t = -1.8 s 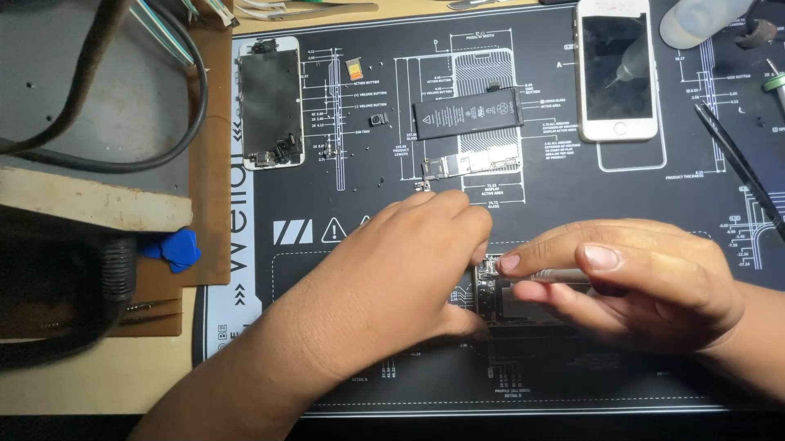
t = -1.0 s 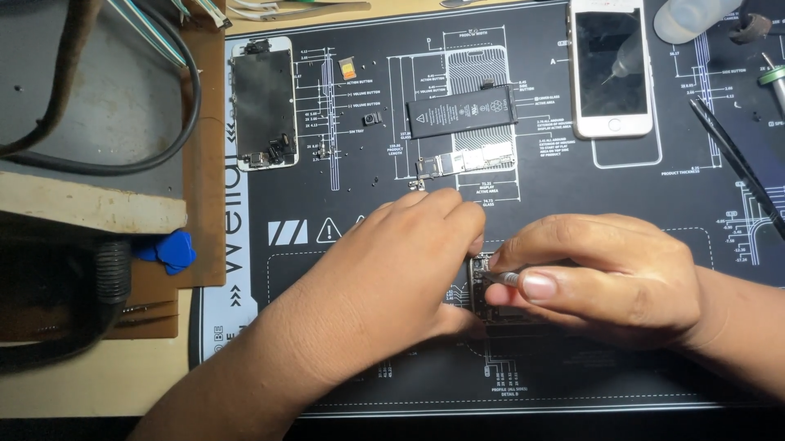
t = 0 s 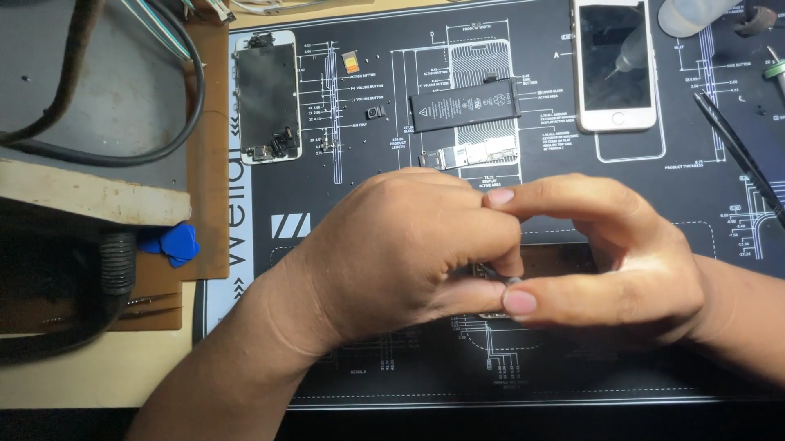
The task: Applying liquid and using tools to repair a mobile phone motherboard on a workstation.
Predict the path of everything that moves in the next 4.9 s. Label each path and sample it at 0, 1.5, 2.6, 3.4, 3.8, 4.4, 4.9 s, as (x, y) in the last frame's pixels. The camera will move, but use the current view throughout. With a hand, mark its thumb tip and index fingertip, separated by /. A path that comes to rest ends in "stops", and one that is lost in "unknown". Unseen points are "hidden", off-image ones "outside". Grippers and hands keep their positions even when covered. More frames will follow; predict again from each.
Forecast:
silver screwdriver with red cap: (512, 284) (515, 272) (537, 238) (576, 199) (642, 145) stops
left hand: (523, 286)/(495, 277) (503, 275)/(501, 278) (476, 240)/(473, 240) (476, 261)/(454, 264) (320, 109)/(289, 151) (354, 168)/(362, 164) (352, 169)/(369, 159)
right hand: (522, 302)/(510, 293) (552, 310)/(526, 287) (535, 259)/(567, 182) (541, 229)/(617, 130) (605, 162)/(739, 58) stops

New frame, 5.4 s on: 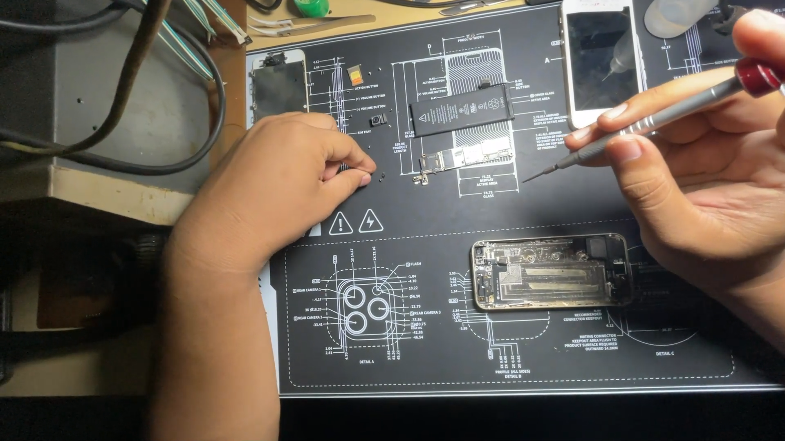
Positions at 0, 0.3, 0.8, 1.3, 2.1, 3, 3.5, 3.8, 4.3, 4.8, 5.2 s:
open metal phone housing: (551, 273) (551, 273) (551, 273) (551, 273) (551, 273) (548, 278) (544, 223) (517, 258) (518, 271) (508, 258) (508, 250)
silver screwdriver with red cap: (650, 124) (646, 127) (660, 118) (605, 147) (648, 179) (651, 171) stops
left hand: (359, 172)/(369, 175) (364, 172)/(367, 179) (364, 163)/(364, 170) (465, 247)/(470, 237) (475, 263)/(498, 257) (477, 265)/(503, 261) (479, 200)/(512, 167) (479, 191)/(517, 170) (485, 183)/(519, 184) (522, 216)/(500, 206) (517, 202)/(501, 204)
right hand: (620, 132)/(733, 24) (615, 134)/(721, 32) (632, 125)/(729, 14) (621, 147)/(607, 139) (614, 165)/(618, 134) (544, 316)/(522, 235) (516, 283)/(520, 186) (542, 243)/(493, 219) (543, 259)/(494, 226) (537, 253)/(497, 226) (539, 248)/(493, 209)

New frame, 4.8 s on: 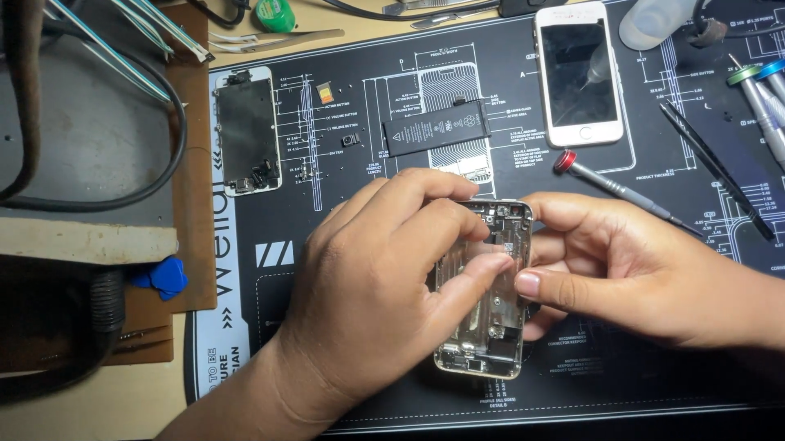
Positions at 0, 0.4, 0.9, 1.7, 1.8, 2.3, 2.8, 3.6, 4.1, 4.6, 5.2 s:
open metal phone housing: (486, 289) (486, 282) (490, 274) (483, 272) (481, 270) (492, 264) (490, 263) (489, 275) (487, 278) (495, 266) (493, 266)
left hand: (498, 247)/(474, 239) (491, 233)/(476, 235) (482, 229)/(480, 223) (495, 229)/(482, 222) (492, 222)/(484, 219) (494, 212)/(484, 216) (486, 217)/(472, 214) (481, 228)/(469, 221) (477, 232)/(465, 228) (486, 228)/(481, 212) (485, 232)/(469, 182)
right hand: (516, 284)/(474, 253) (517, 280)/(469, 237) (513, 274)/(475, 238) (514, 271)/(480, 244) (512, 271)/(475, 241) (511, 264)/(469, 223) (512, 267)/(471, 232) (509, 270)/(469, 251) (508, 274)/(466, 251) (520, 252)/(467, 214) (519, 255)/(468, 225)

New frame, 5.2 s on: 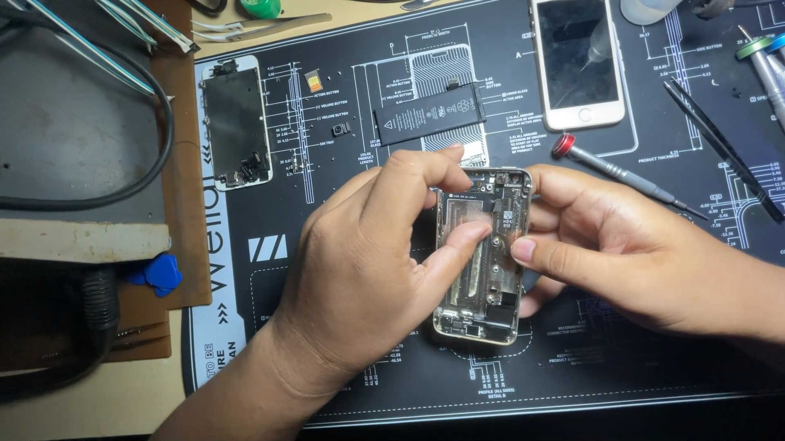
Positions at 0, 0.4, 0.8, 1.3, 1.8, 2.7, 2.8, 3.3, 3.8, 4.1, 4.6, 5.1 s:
open metal phone housing: (483, 256) (489, 240) (487, 243) (500, 200) stops
left hand: (475, 221)/(456, 169) (424, 204)/(464, 163) (429, 201)/(462, 178) (445, 191)/(444, 184) (439, 186)/(459, 175) (446, 192)/(479, 168) (444, 189)/(481, 164) (446, 187)/(481, 169) (445, 190)/(485, 171) (449, 193)/(482, 175) (453, 189)/(487, 174) (459, 189)/(491, 178)
right hand: (511, 244)/(459, 214) (520, 234)/(467, 188) (519, 238)/(468, 205) (522, 221)/(494, 160) (522, 240)/(517, 104) (519, 243)/(528, 117) (519, 243)/(533, 115) (521, 247)/(536, 115) (526, 248)/(538, 111) stops

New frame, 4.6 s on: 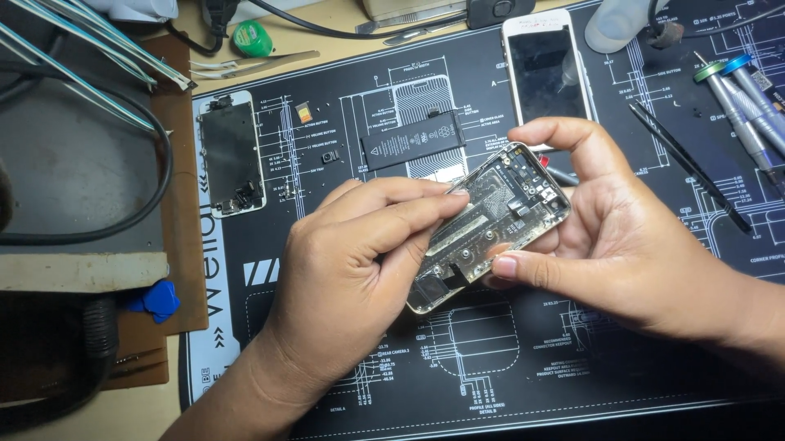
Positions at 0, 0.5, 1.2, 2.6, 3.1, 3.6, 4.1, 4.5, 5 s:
open metal phone housing: (478, 227) (480, 227) (481, 246) (491, 253) (492, 255) (484, 282) (482, 278) (470, 264) (478, 240)
left hand: (432, 215)/(462, 201) (437, 215)/(465, 205) (418, 226)/(459, 216) (425, 228)/(463, 219) (439, 229)/(449, 219) (457, 243)/(454, 233) (438, 237)/(451, 229) (428, 229)/(436, 217) (433, 228)/(439, 214)
right hand: (506, 267)/(506, 140) (505, 269)/(508, 141) (515, 292)/(510, 150) (520, 310)/(524, 162) (521, 313)/(529, 168) (519, 332)/(504, 192) (516, 329)/(507, 193) (508, 290)/(479, 157) (511, 281)/(502, 148)

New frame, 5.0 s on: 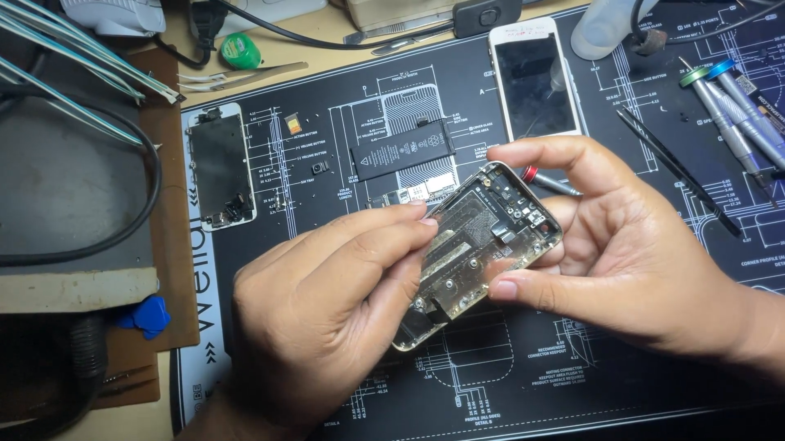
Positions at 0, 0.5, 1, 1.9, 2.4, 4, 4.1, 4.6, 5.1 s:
open metal phone housing: (466, 254) (476, 239) (472, 241) (476, 281) (469, 297) (468, 312) (467, 313) (462, 321) (471, 325)
translucent squeeze bottle with needle tip: (604, 26) (604, 26) (604, 26) (604, 26) (604, 26) outside (758, 173) (550, 250) (491, 248)
left hand: (420, 243)/(425, 230) (430, 236)/(442, 208) (427, 231)/(447, 207) (434, 267)/(427, 214) (437, 284)/(449, 217) (451, 327)/(448, 225) (440, 363)/(446, 226) (436, 356)/(437, 238) (447, 360)/(421, 268)
right hand: (501, 294)/(489, 160) (507, 284)/(509, 156) (506, 287)/(510, 163) (498, 250)/(448, 183) (637, 81)/(618, 84) outside/(758, 35) outside/(699, 99) (559, 268)/(511, 233) (517, 261)/(473, 240)

